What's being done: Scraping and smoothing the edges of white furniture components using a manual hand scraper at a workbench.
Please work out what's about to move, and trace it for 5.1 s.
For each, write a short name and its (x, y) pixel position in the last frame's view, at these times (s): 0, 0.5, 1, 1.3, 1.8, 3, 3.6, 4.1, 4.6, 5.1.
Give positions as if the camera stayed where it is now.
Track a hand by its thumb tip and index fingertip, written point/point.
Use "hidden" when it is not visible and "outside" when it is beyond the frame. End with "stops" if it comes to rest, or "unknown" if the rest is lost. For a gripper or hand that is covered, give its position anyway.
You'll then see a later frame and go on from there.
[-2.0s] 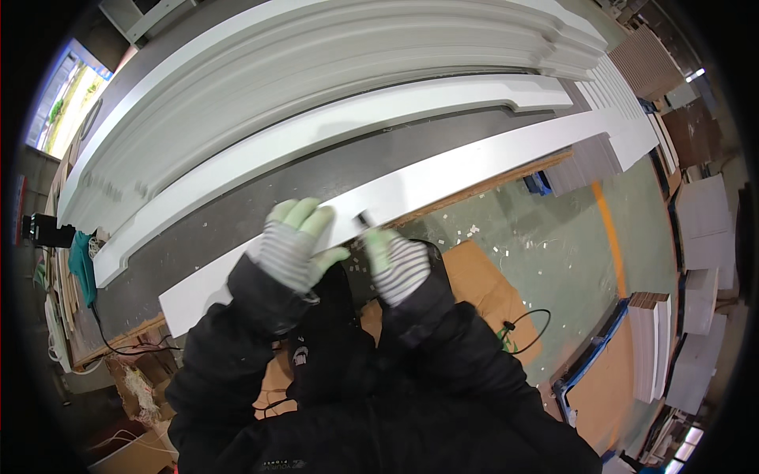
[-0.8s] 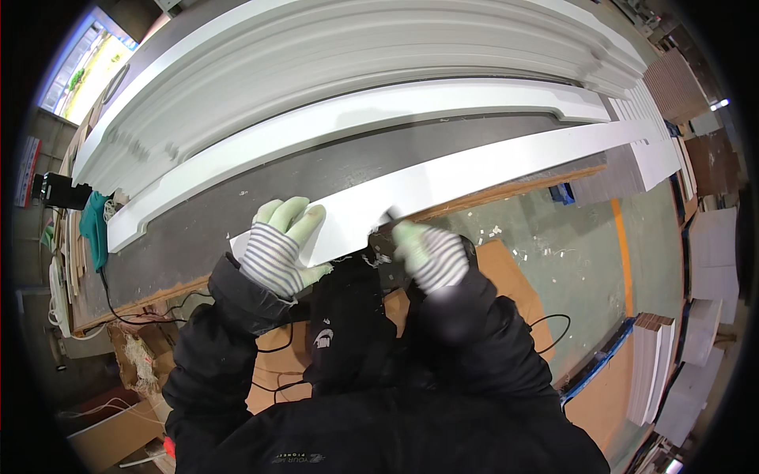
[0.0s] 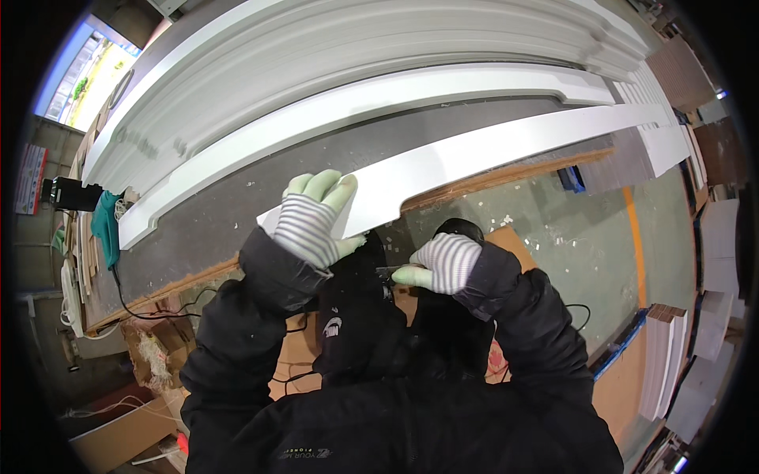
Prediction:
small metal hand scraper: (387, 274) (422, 205) (418, 205) (433, 202) (383, 219) (514, 194) hidden hidden (434, 187) (539, 160)
long white notched board: (504, 142) (517, 139) (512, 137) (498, 142) (477, 148) (528, 137) (592, 220) (190, 213) (429, 161) (436, 144)
left hand: (349, 245)/(349, 181) (338, 241)/(346, 185) (322, 242)/(333, 191) (303, 248)/(315, 206) (306, 239)/(320, 198) (319, 276)/(319, 195) (373, 332)/(363, 295) (228, 245)/(250, 174) (243, 202)/(267, 193) (335, 213)/(328, 171)
right hand: (396, 274)/(424, 273) (426, 217)/(438, 234) (408, 223)/(411, 237) (420, 217)/(410, 236) (373, 237)/(366, 252) (493, 209)/(487, 224) (627, 211)/(591, 182) (509, 233)/(513, 191) (454, 174)/(449, 149) (535, 174)/(533, 170)

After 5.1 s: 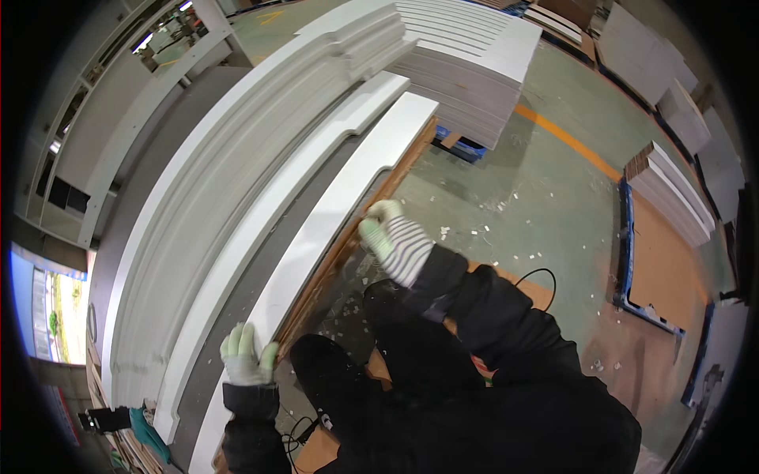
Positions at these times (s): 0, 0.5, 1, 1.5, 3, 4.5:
small metal hand scraper: (377, 197) (431, 123) (460, 102) (393, 181) (444, 186) (314, 306)
long white notched board: (302, 252) (310, 263) (312, 262) (309, 261) (314, 268) (320, 266)
left hand: (273, 349)/(247, 327) (269, 372)/(243, 349) (268, 373)/(241, 351) (269, 369)/(244, 346) (282, 364)/(253, 338) (309, 332)/(281, 298)
right hand: (363, 224)/(370, 215) (434, 130)/(446, 145) (456, 104)/(464, 120) (392, 186)/(402, 208) (420, 198)/(420, 196) (322, 304)/(334, 306)

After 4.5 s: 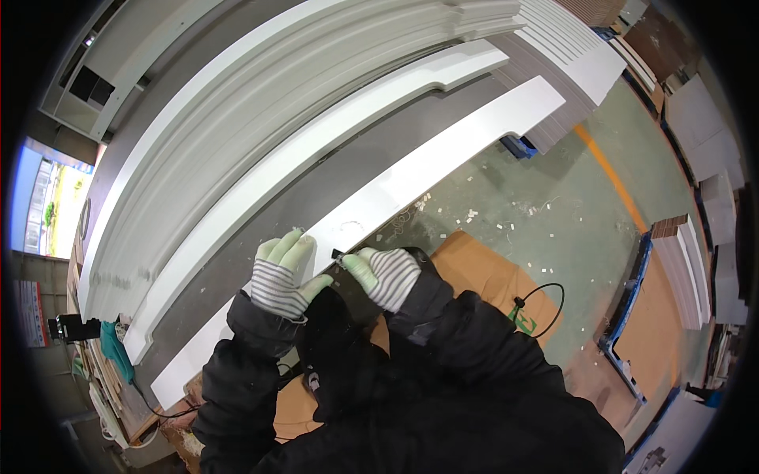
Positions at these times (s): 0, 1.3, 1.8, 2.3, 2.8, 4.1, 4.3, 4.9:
small metal hand scraper: (338, 256) (389, 204) (349, 241) (321, 266) (297, 302) (296, 292) (315, 342) (330, 271)
long white notched board: (359, 214) (353, 220) (366, 204) (364, 206) (357, 208) (353, 209) (354, 205) (385, 178)
left hand: (324, 283)/(306, 239) (296, 313)/(265, 278) (300, 309)/(278, 270) (268, 340)/(246, 299) (273, 329)/(253, 290) (277, 325)/(256, 280) stops
right hand: (351, 258)/(358, 261) (377, 218)/(374, 226) (350, 250)/(359, 256) (319, 277)/(331, 283) (303, 308)/(319, 313) (303, 316)/(323, 315) (321, 340)/(343, 331) (353, 286)/(339, 273)

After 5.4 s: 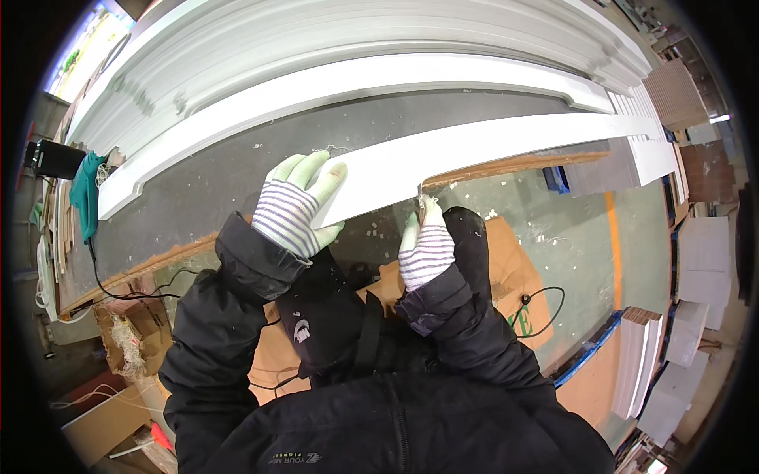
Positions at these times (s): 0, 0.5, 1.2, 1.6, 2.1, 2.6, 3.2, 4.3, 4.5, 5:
small metal hand scraper: (421, 197) (372, 216) (336, 225) (333, 227) (497, 185) (594, 147) (525, 100) (573, 173) (570, 148) (605, 155)
long white notched board: (516, 135) (519, 136) (503, 138) (520, 139) (524, 129) (431, 126) (425, 68) stops
long white notched board: outside outside outside outside outside outside outside (465, 136) (462, 141) (467, 137)
left hand: (332, 224)/(343, 167) (299, 200)/(322, 177) (306, 223)/(322, 177) (296, 228)/(311, 180) (326, 217)/(336, 174) (100, 226)/(94, 212) (269, 62)/(272, 36) (347, 184)/(360, 141) (349, 185)/(363, 142) (352, 192)/(356, 147)
right hand: (410, 221)/(416, 199) (366, 231)/(370, 224) (328, 245)/(324, 237) (339, 243)/(331, 231) (480, 175)/(479, 171) (572, 128)/(563, 134) (512, 115)/(510, 109) (575, 188)/(565, 188) (575, 155)/(566, 167) (610, 157)/(600, 170)

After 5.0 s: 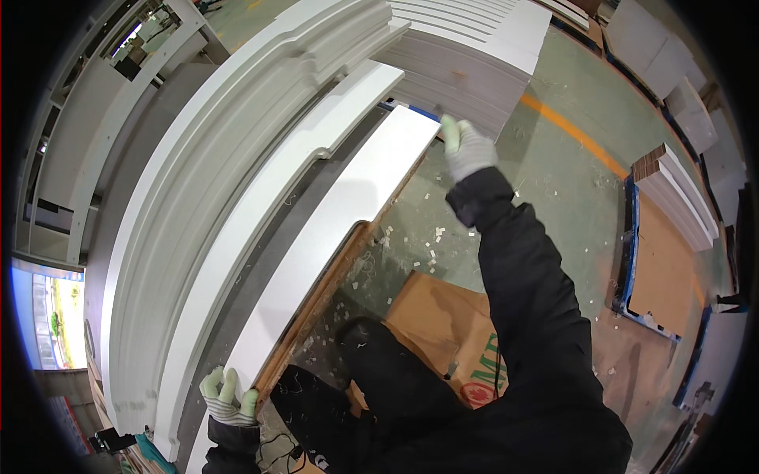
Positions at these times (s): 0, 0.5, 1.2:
small metal hand scraper: (440, 121) (371, 214) (369, 218)
right hand: (444, 120)/(454, 137) (366, 231)/(381, 232) (370, 244)/(379, 233)

